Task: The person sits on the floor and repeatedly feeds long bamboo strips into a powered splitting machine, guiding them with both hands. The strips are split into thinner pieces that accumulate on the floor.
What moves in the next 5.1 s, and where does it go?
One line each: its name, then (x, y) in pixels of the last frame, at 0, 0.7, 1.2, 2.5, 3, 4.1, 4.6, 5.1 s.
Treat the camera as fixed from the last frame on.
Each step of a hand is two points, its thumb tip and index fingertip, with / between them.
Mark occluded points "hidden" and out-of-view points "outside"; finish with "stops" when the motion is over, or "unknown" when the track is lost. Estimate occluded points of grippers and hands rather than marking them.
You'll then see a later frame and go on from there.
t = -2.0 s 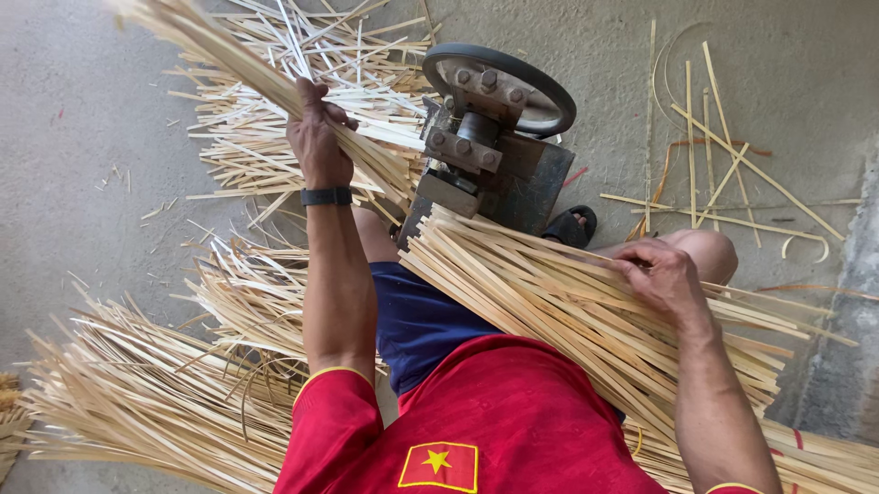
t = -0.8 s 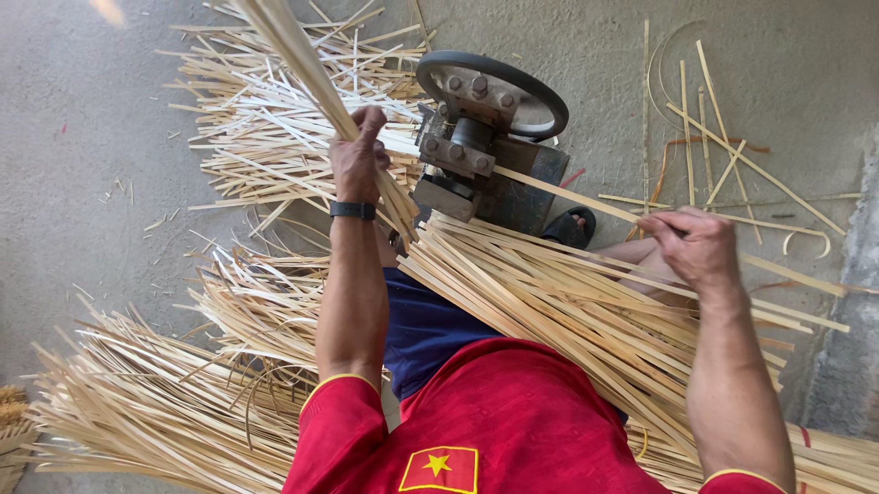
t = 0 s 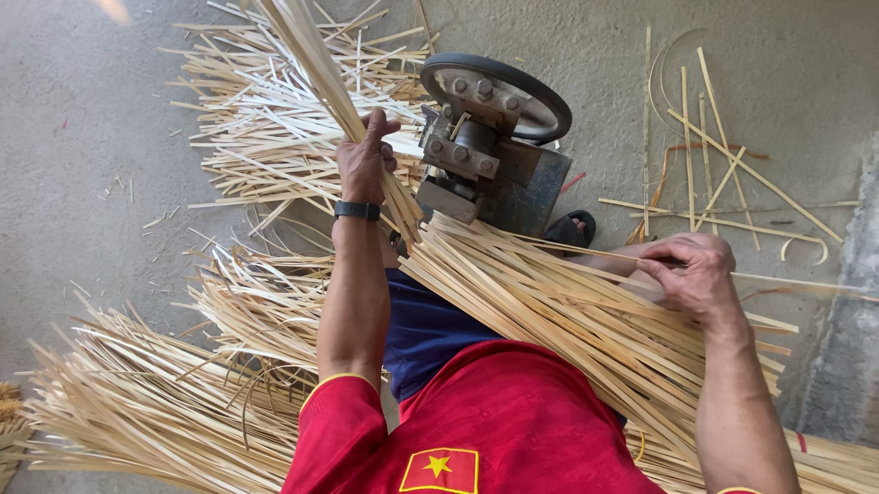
long flat bamboo strip: (680, 268) (611, 212) hidden hidden hidden hidden hidden hidden
long flat bamboo strip: hidden hidden (663, 275) (516, 170) hidden hidden hidden hidden
long flat bamboo strip: hidden hidden hidden hidden hidden hidden (690, 247) (574, 202)
left hand: (376, 112)/(383, 117) (400, 115)/(390, 111) (390, 110)/(395, 111) (395, 110)/(401, 111) (383, 112)/(388, 112) (390, 111)/(392, 109) (386, 113)/(388, 111) (382, 107)/(389, 113)
right hand: (638, 264)/(640, 253) (592, 213)/(592, 203) (609, 268)/(610, 257) (591, 277)/(596, 264) (679, 240)/(687, 240) (597, 273)/(597, 266) (677, 251)/(685, 244) (613, 223)/(620, 216)

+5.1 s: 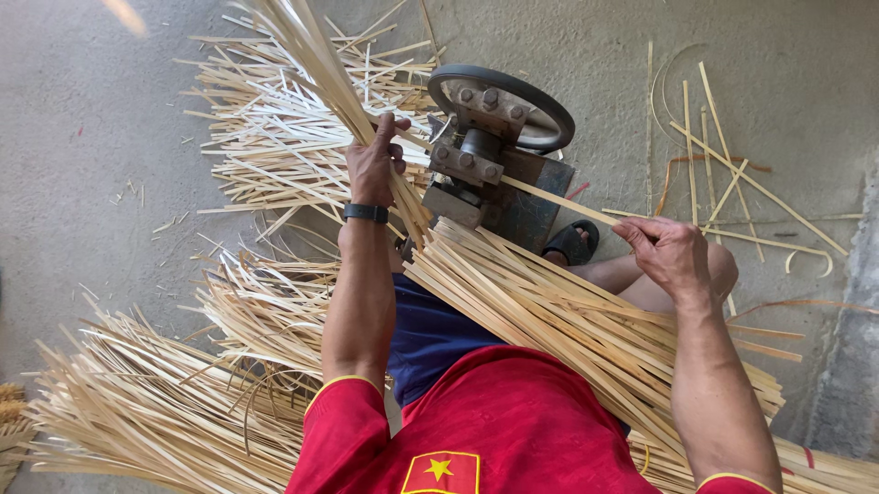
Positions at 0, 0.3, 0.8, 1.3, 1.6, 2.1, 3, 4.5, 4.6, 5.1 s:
bunch of thin split bamboo strips: (352, 115) (340, 112) (290, 113) (354, 113) (355, 111) (299, 106) (346, 120) (334, 112) (333, 110) (334, 121)
long flat bamboo strip: (577, 207) (272, 79) hidden hidden hidden hidden hidden hidden hidden hidden
long flat bamboo strip: hidden hidden (702, 257) (605, 217) (431, 148) hidden hidden hidden hidden hidden
long flat bamboo strip: hidden hidden hidden hidden hidden (677, 282) (661, 243) hidden hidden hidden
long flat bamboo strip: hidden hidden hidden hidden hidden hidden hidden (680, 240) (602, 218) hidden
left hand: (388, 114)/(394, 119) (372, 108)/(380, 112) (324, 111)/(340, 117) (394, 119)/(397, 119) (387, 112)/(399, 125) (330, 96)/(344, 104) (392, 124)/(389, 122) (382, 122)/(377, 121) (383, 120)/(379, 122) (371, 122)/(376, 128)
right hand: (616, 228)/(623, 221) (580, 280)/(582, 271) (681, 252)/(688, 252) (614, 221)/(625, 226) (595, 245)/(602, 239) (616, 267)/(622, 266) (613, 228)/(619, 223) (597, 212)/(598, 211) (566, 204)/(570, 198) (566, 275)/(570, 264)

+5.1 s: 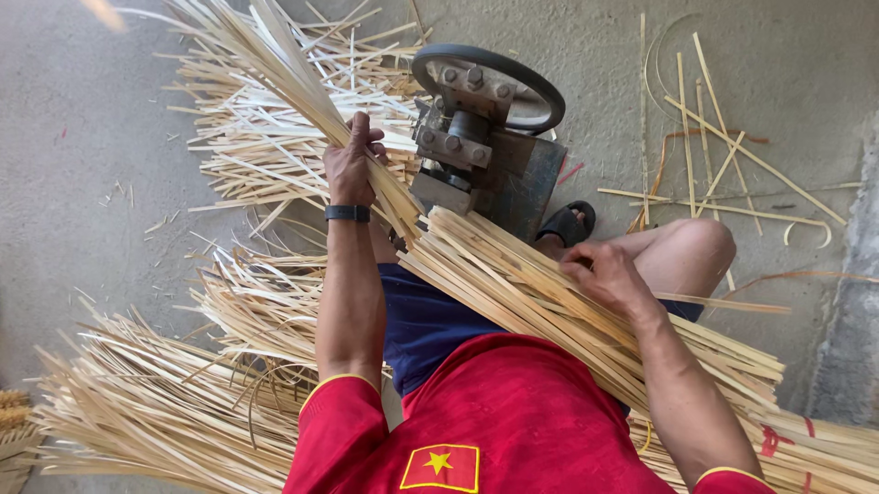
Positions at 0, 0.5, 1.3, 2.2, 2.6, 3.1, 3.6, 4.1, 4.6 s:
bunch of thin split bamboo strips: (323, 115) (294, 135) (313, 151) (422, 71) (334, 131) (374, 130) (295, 132) (348, 136) (371, 129)
loose bundle of wide bamboo strips: (580, 310) (576, 320) (615, 285) (602, 292) stops
long flat bamboo strip: hidden hidden hidden (707, 214) (703, 223) (425, 126) hidden hidden hidden
long flat bamboo strip: hidden hidden hidden hidden hidden hidden (689, 247) (687, 231) (415, 128)
left hand: (360, 116)/(366, 121) (335, 130)/(339, 134) (349, 142)/(349, 145) (396, 87)/(382, 63) (358, 102)/(366, 109) (388, 99)/(405, 108) (305, 105)/(324, 110) (369, 108)/(372, 128) (387, 99)/(405, 115)
right hand: (563, 265)/(567, 254) (536, 350)/(537, 267) (584, 258)/(591, 243) (688, 217)/(694, 205) (626, 203)/(636, 194) (596, 227)/(603, 216) (657, 240)/(663, 239) (627, 209)/(630, 214) (595, 232)/(604, 215)

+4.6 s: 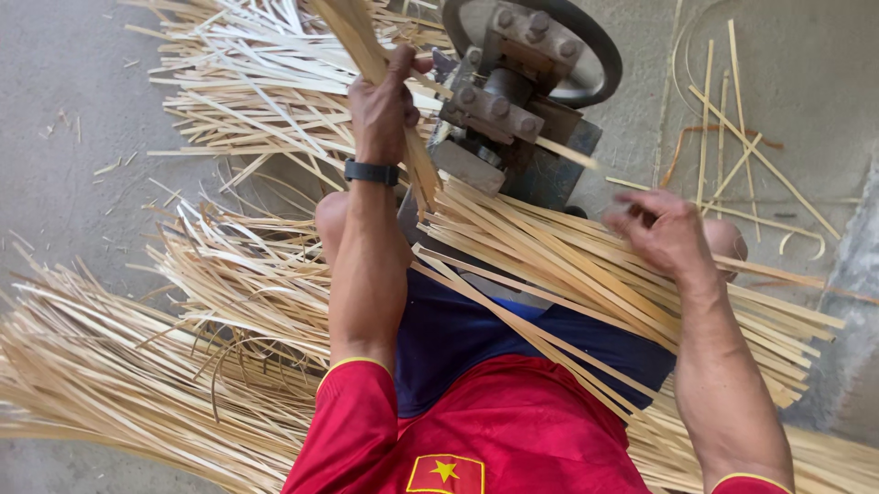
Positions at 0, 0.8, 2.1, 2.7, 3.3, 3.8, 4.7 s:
bunch of thin split bamboo strips: (379, 80) (290, 61) (359, 72) (356, 75) (354, 72) (356, 71) (346, 70)
long flat bamboo strip: hidden (657, 268) (412, 87) hidden hidden hidden hidden
long flat bamboo strip: hidden hidden hidden (678, 262) (613, 184) hidden hidden
long flat bamboo strip: hidden hidden hidden hidden hidden (664, 259) (689, 225)
left hand: (401, 46)/(418, 68) (304, 42)/(329, 44) (396, 52)/(393, 50) (390, 52)/(388, 53) (395, 56)/(397, 54) (386, 51)/(392, 56) (382, 52)/(383, 59)
right hand: (603, 217)/(612, 201) (612, 258)/(617, 247) (615, 249)/(620, 232) (660, 255)/(667, 246) (642, 201)/(646, 198) (619, 247)/(623, 244) (660, 213)/(660, 207)

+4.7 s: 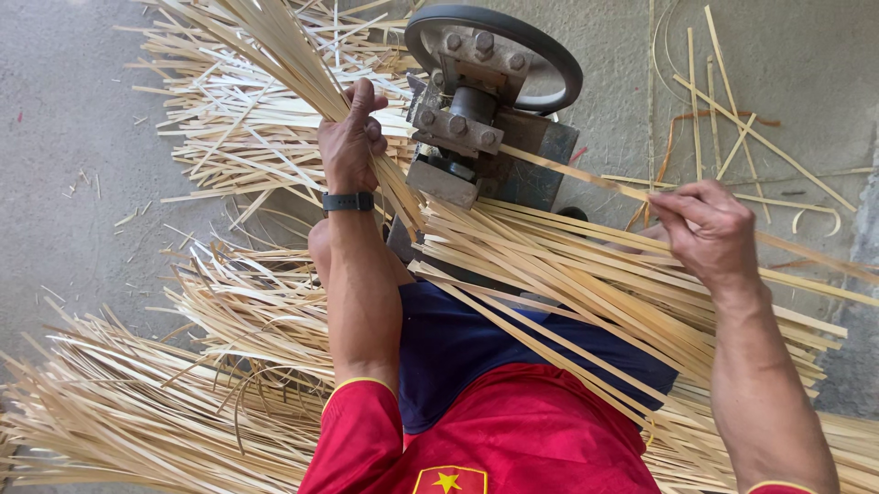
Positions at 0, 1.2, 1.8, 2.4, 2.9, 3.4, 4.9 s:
bunch of thin split bamboo strips: (330, 104) hidden hidden (305, 78) (299, 69) (311, 61) (313, 65)
long flat bamboo strip: hidden (633, 228) (630, 187) (681, 202) (710, 183) (610, 167) hidden
left hand: (361, 83)/(364, 88) (360, 56)/(366, 57) (412, 79)/(415, 87) (335, 62)/(343, 71) (345, 89)/(352, 100) (360, 63)/(361, 73) (358, 61)/(356, 68)
right hand: (656, 203)/(655, 196) (606, 206)/(604, 209) (568, 167)/(562, 166) (589, 186)/(594, 188) (630, 172)/(623, 168) (586, 197)/(594, 190) (588, 223)/(593, 223)

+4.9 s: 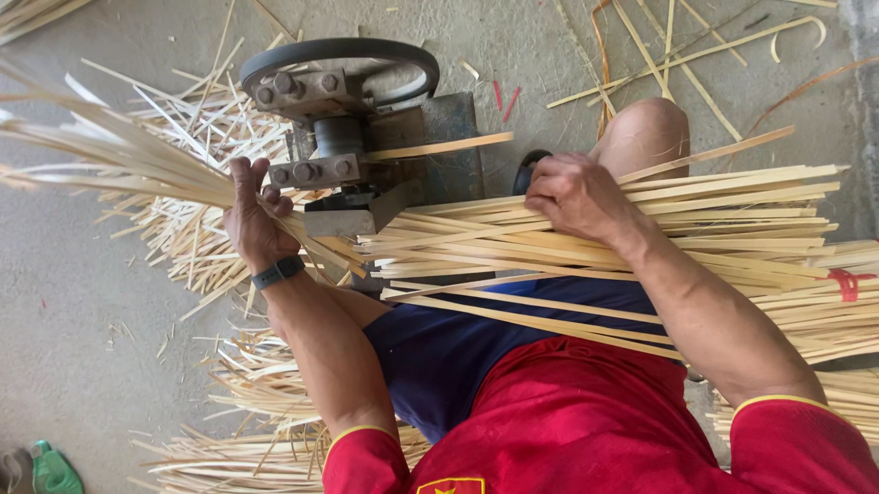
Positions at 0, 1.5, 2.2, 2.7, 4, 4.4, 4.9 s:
bunch of thin split bamboo strips: (199, 185) (173, 221) (182, 224) (159, 233) (178, 207) (189, 194) (196, 189)
long flat bamboo strip: hidden (588, 176) (614, 133) (507, 146) hidden hidden hidden
long flat bamboo strip: hidden hidden hidden hidden (638, 131) (585, 129) (575, 138)
left hand: (232, 163)/(246, 162) (206, 191)/(216, 192) (198, 201)/(220, 187) (216, 193)/(218, 196) (216, 189)/(233, 192) (228, 176)/(243, 182) (232, 170)/(246, 175)
right hand: (521, 200)/(526, 197) (573, 183)/(577, 173) (628, 136)/(637, 127) (531, 154)/(537, 136) (618, 148)/(636, 128) (508, 155)/(524, 136) (497, 172)/(485, 147)

